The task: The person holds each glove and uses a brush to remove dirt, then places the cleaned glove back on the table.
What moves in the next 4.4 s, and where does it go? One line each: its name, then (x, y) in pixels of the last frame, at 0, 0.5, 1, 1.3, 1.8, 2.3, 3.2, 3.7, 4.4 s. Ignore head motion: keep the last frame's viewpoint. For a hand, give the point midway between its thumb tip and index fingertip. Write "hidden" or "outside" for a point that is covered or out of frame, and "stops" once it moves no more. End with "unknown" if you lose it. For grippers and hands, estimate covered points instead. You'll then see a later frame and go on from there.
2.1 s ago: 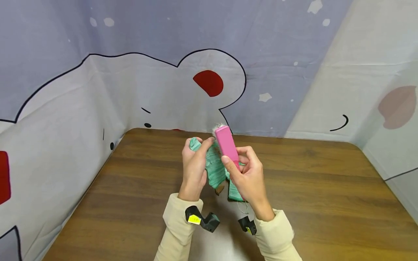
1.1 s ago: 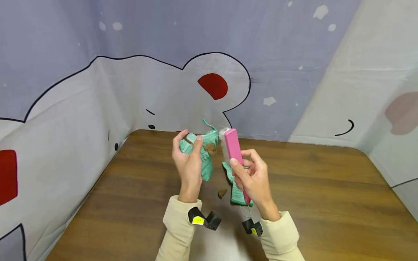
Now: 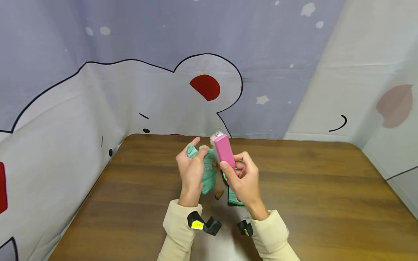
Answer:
green knit glove: (208, 170) (210, 175) (207, 163) (215, 161) (209, 168) (203, 161) (223, 153) (225, 154) (209, 153)
pink scrub brush: (227, 159) (219, 167) (227, 164) (240, 159) (225, 163) (231, 161) (242, 156) (243, 158) (255, 155)
left hand: (203, 141) (205, 144) (199, 142) (207, 142) (204, 141) (194, 142) (208, 138) (225, 149) (202, 145)
right hand: (226, 163) (218, 167) (227, 167) (238, 162) (223, 166) (229, 164) (240, 156) (244, 155) (254, 146)

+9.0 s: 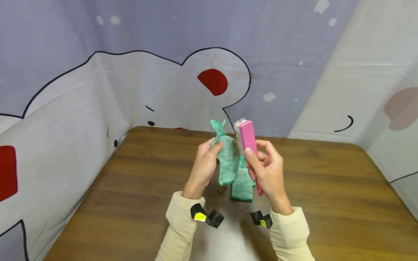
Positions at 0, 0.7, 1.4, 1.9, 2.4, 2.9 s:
pink scrub brush: hidden (244, 151) (250, 150) (255, 151) (257, 149) (250, 150)

